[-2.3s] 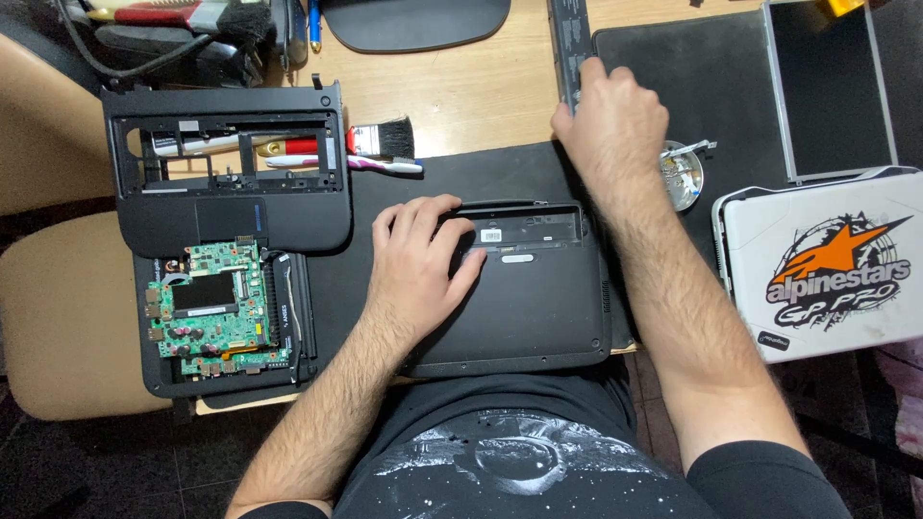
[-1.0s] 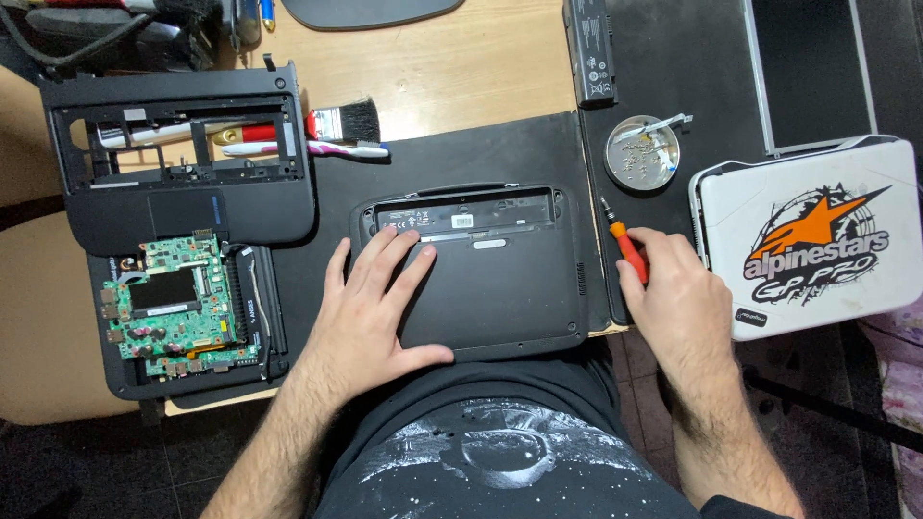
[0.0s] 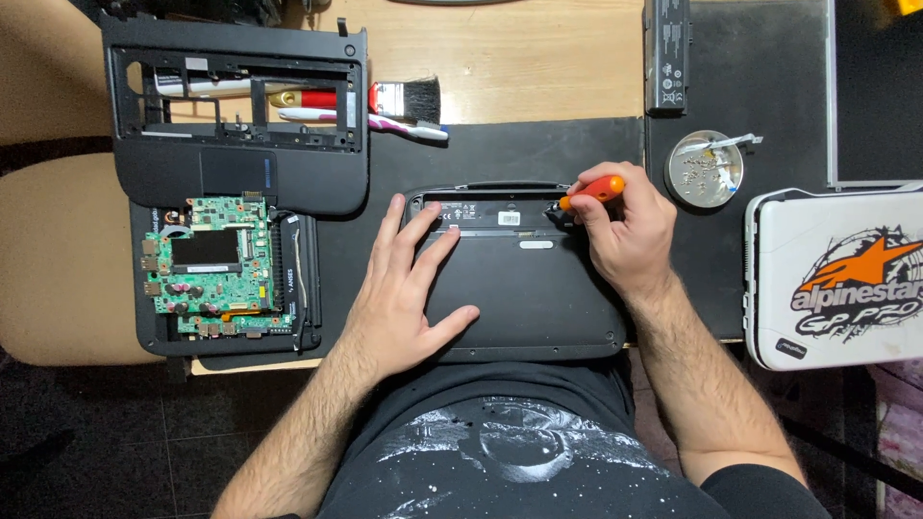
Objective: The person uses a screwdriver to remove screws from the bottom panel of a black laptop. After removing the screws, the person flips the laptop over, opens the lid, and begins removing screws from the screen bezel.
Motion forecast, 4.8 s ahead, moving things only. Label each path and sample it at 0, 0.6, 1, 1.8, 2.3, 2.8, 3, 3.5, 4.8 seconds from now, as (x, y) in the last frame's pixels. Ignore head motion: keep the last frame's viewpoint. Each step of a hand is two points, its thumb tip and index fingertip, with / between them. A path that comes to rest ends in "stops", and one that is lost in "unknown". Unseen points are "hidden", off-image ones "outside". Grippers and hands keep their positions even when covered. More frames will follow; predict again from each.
red and orange screwdriver: (588, 195) (584, 201) (578, 193) (583, 194) (574, 188) (579, 195) (576, 183) (576, 185) (774, 143)
right hand: (577, 192)/(584, 179) (565, 205)/(571, 168) (561, 191)/(577, 174) (582, 194)/(578, 173) (599, 163)/(559, 169) (606, 173)/(570, 157) (592, 166)/(571, 160) (604, 161)/(559, 160) (750, 140)/(751, 142)

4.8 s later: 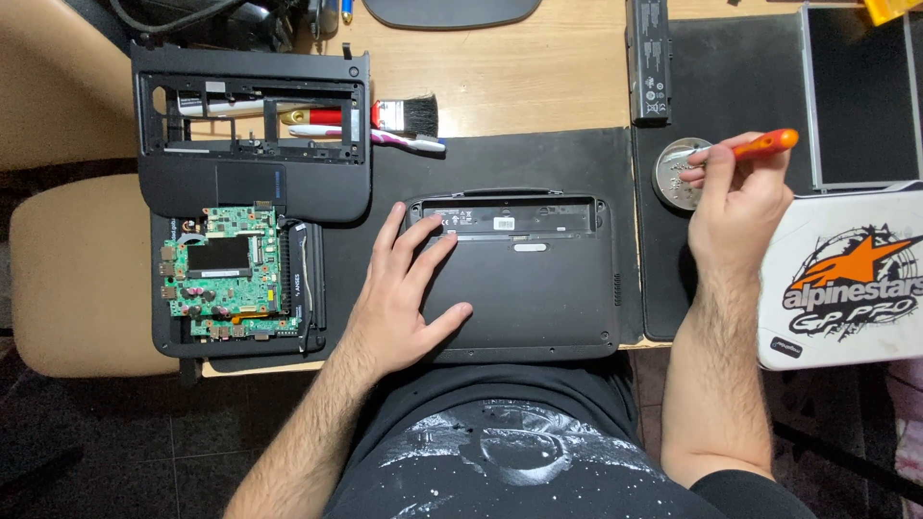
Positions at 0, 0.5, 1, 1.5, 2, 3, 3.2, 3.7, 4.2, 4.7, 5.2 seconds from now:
red and orange screwdriver: (750, 147) (516, 163) (524, 190) (525, 198) (531, 198) (525, 199) (522, 209) (538, 201) stops
left hand: (467, 306)/(454, 239) (469, 307)/(454, 238) (470, 307)/(454, 238) (469, 308)/(453, 238) (469, 307)/(454, 240) (466, 307)/(452, 238) (466, 305)/(453, 238) (466, 307)/(453, 240) (447, 272)/(441, 233) stops
right hand: (728, 145)/(729, 147) (511, 179)/(504, 128) (515, 193)/(515, 176) (512, 198)/(518, 188) (517, 199)/(528, 189) (511, 200)/(517, 195) (522, 218)/(493, 190) (529, 221)/(545, 180) (532, 214)/(540, 187) (543, 186)/(514, 185) (540, 204)/(530, 170)

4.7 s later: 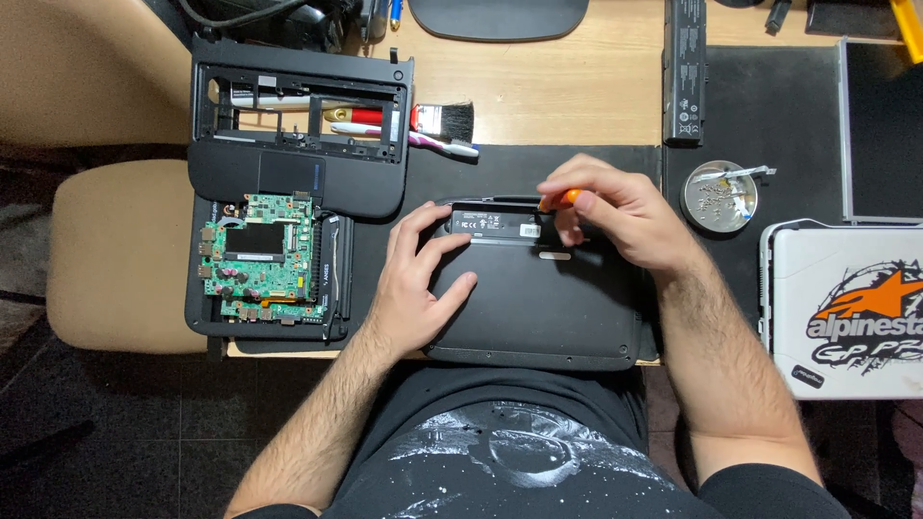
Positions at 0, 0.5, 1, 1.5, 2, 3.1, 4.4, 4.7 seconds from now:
red and orange screwdriver: (562, 200) (566, 204) (562, 196) (561, 191) (637, 170) (496, 180) (479, 193) (464, 207)
left hand: (473, 273)/(468, 238) (473, 273)/(469, 237) (474, 273)/(469, 238) (474, 273)/(470, 238) (474, 274)/(470, 238) (451, 259)/(432, 218) (453, 260)/(444, 228) (454, 261)/(445, 229)
right hand: (576, 195)/(547, 192) (571, 213)/(562, 179) (571, 192)/(543, 193) (553, 217)/(542, 167) (646, 171)/(633, 152) (487, 202)/(478, 149) (472, 210)/(470, 177) (451, 215)/(440, 198)

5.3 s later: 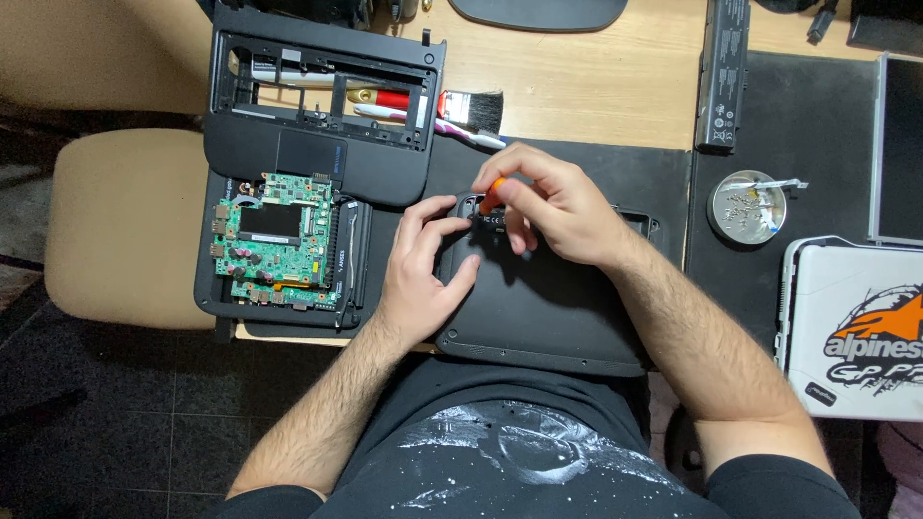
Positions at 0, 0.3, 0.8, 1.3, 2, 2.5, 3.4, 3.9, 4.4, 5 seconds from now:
red and orange screwdriver: (493, 196) (496, 203) (498, 193) (499, 192) (502, 193) (498, 192) (512, 173) (514, 173) (763, 166) (808, 194)
right hand: (499, 182)/(483, 192) (492, 204)/(489, 190) (506, 182)/(483, 187) (511, 183)/(485, 163) (509, 186)/(493, 163) (507, 181)/(488, 184) (504, 175)/(491, 159) (510, 170)/(499, 162) (721, 169)/(730, 149) (784, 190)/(793, 193)

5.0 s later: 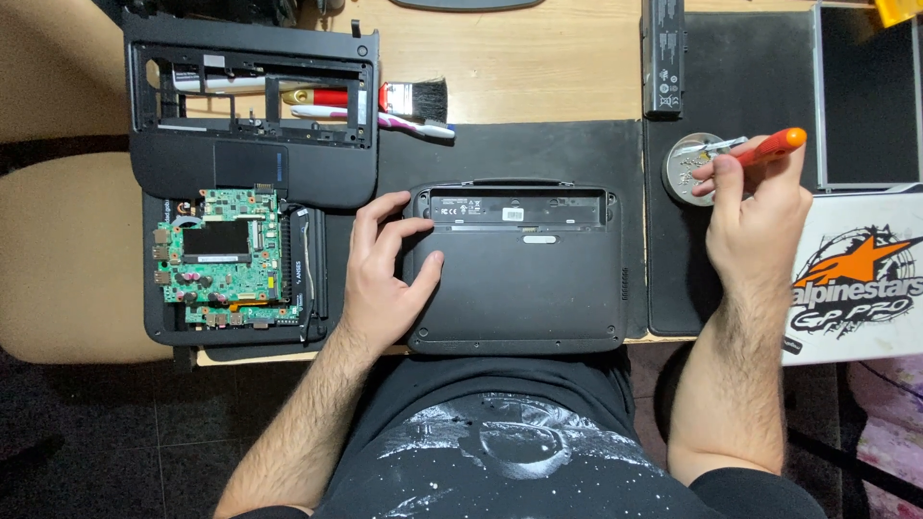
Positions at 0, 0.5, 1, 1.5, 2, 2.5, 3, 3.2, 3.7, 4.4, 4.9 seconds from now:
black laptop: (518, 268) (517, 268) (521, 269) (516, 257) (515, 253) (521, 213) stops
red and orange screwdriver: (753, 153) (704, 177) (750, 191) (711, 155) (720, 244) (710, 223) (665, 282) stops
left hand: (434, 252)/(429, 226) (452, 254)/(410, 206) (453, 264)/(393, 240) (444, 256)/(418, 205) (461, 329)/(436, 239) (475, 299)/(462, 228) (476, 298)/(465, 234) stops
right hand: (730, 152)/(739, 154) (686, 174)/(666, 169) (747, 193)/(715, 180) (702, 152)/(679, 146) (712, 241)/(692, 227) (673, 216)/(671, 210) (637, 281)/(689, 261) (638, 280)/(686, 266) (640, 280)/(684, 273) (647, 290)/(692, 285) (641, 286)/(685, 276)

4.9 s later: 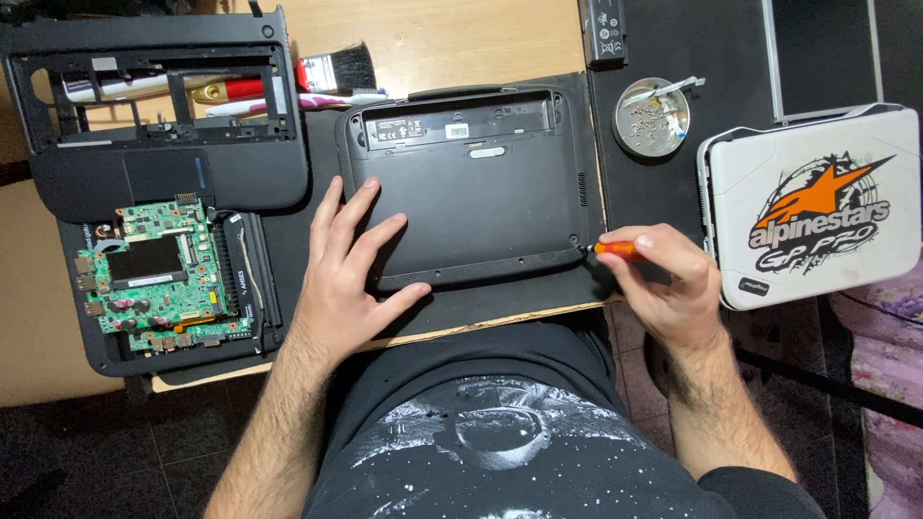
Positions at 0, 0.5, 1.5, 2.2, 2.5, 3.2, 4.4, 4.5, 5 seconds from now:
red and orange screwdriver: (617, 249) (629, 254) (624, 241) (629, 244) (626, 237) (626, 238) (655, 247) (674, 235) (681, 137)
right hand: (595, 249)/(634, 234) (635, 263)/(657, 245) (648, 247)/(647, 214) (648, 246)/(639, 212) (653, 241)/(631, 194) (625, 247)/(641, 183) (624, 240)/(654, 225) (650, 227)/(673, 216) (661, 124)/(652, 120)

